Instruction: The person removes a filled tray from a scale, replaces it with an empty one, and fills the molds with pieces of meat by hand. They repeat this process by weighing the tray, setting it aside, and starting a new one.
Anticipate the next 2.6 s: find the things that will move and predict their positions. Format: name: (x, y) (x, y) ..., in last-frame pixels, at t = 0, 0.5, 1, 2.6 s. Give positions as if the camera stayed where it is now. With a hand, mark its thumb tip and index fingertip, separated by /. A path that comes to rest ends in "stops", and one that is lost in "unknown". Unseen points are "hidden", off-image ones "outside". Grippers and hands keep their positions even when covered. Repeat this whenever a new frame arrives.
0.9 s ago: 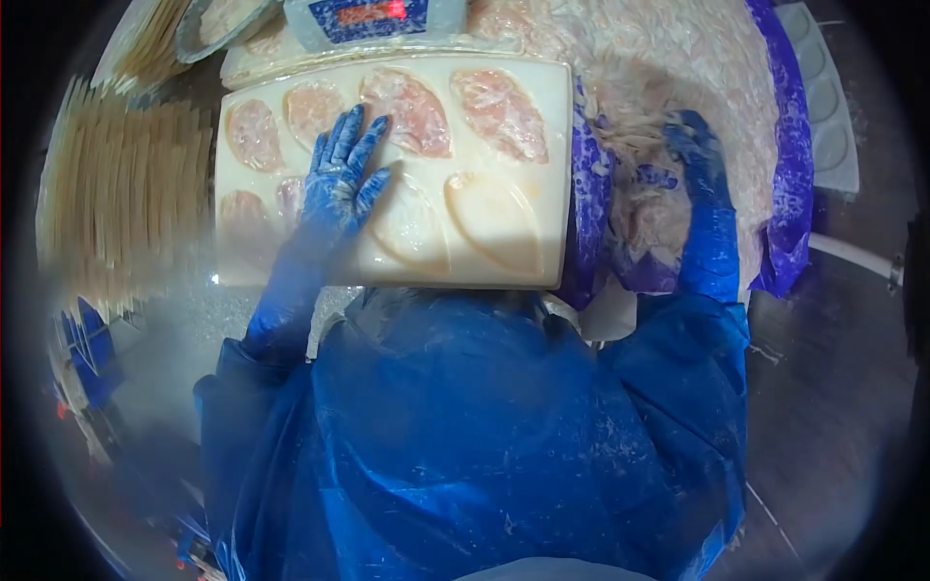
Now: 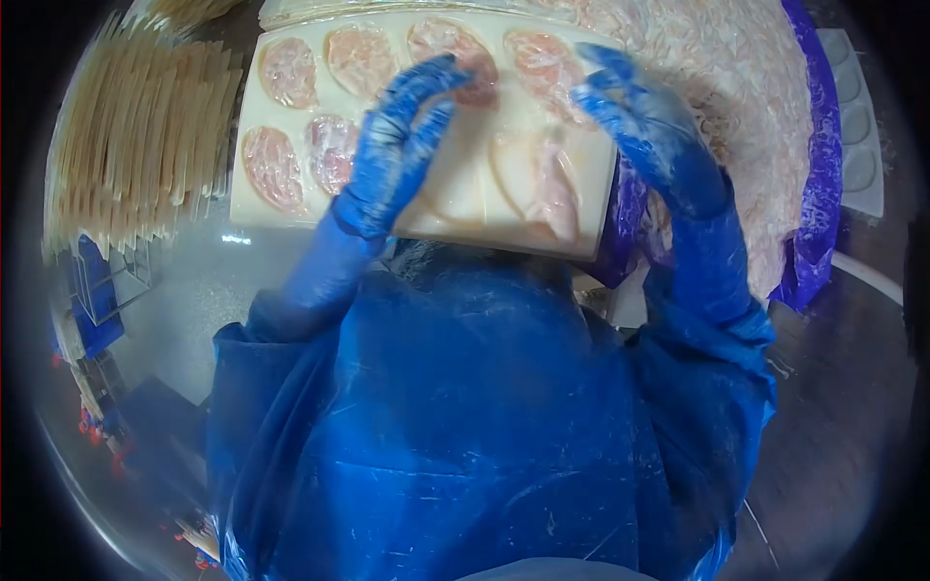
raw chicken piece: (554, 189) (556, 214) (544, 166) hidden
left hand: (454, 106)/(466, 81) (549, 212)/(556, 175) (511, 176)/(524, 142) (574, 208)/(590, 149)
right hand: (592, 119)/(573, 79) (566, 224)/(575, 192) (603, 168)/(606, 132) (713, 106)/(721, 90)

